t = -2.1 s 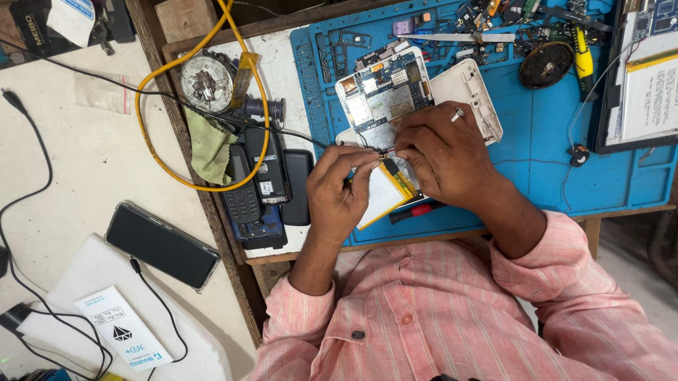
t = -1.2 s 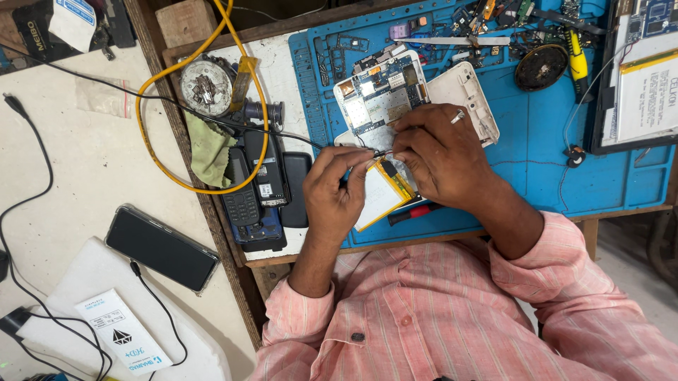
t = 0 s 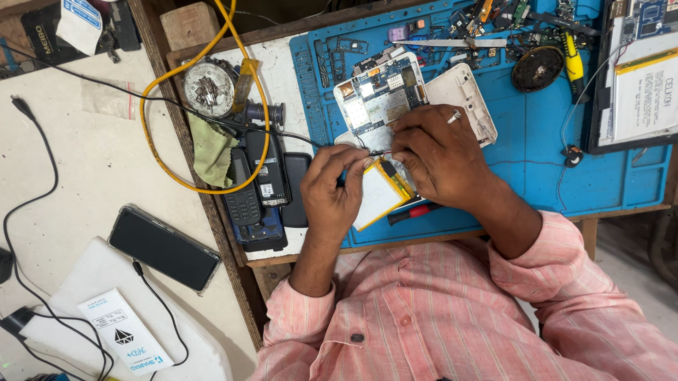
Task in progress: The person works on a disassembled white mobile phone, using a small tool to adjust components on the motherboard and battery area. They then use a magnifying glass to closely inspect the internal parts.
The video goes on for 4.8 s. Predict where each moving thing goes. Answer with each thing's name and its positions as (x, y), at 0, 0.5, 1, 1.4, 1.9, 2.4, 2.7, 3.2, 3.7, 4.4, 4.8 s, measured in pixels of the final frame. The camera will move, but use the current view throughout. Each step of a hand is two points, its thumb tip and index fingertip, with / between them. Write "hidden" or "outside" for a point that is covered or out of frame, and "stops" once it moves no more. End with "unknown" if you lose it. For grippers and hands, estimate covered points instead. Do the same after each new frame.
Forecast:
left hand: (366, 158)/(362, 152) (367, 159)/(361, 154) (364, 161)/(361, 157) (368, 162)/(361, 157) (370, 162)/(364, 159) (372, 163)/(366, 161) (376, 167)/(370, 164) (378, 169)/(374, 166) (380, 169)/(377, 167) (387, 176)/(381, 172) (387, 175)/(383, 172)

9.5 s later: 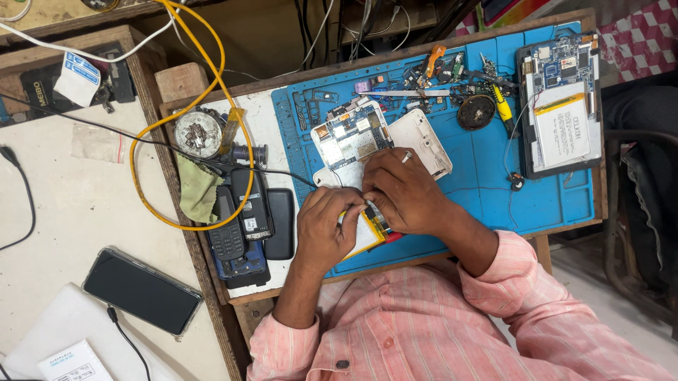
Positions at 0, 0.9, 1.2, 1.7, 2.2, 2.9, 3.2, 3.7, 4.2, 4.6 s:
thin black charger cable with bare ends: (169, 146) (169, 141) (286, 172) (281, 172) (279, 170) (264, 169) (224, 157) (171, 147) (164, 149) (163, 145)
left hand: (358, 202)/(358, 201) (352, 208)/(353, 203) (346, 200)/(345, 197) (337, 204)/(335, 198) (337, 203)/(335, 197) (343, 202)/(337, 200) (346, 203)/(344, 199) (349, 201)/(347, 197) stops
right hand: (368, 196)/(369, 189) (368, 203)/(363, 192) (357, 201)/(356, 191) (357, 202)/(353, 192) (357, 200)/(354, 190) (357, 201)/(354, 191) (360, 202)/(359, 195) (369, 194)/(371, 187) stops

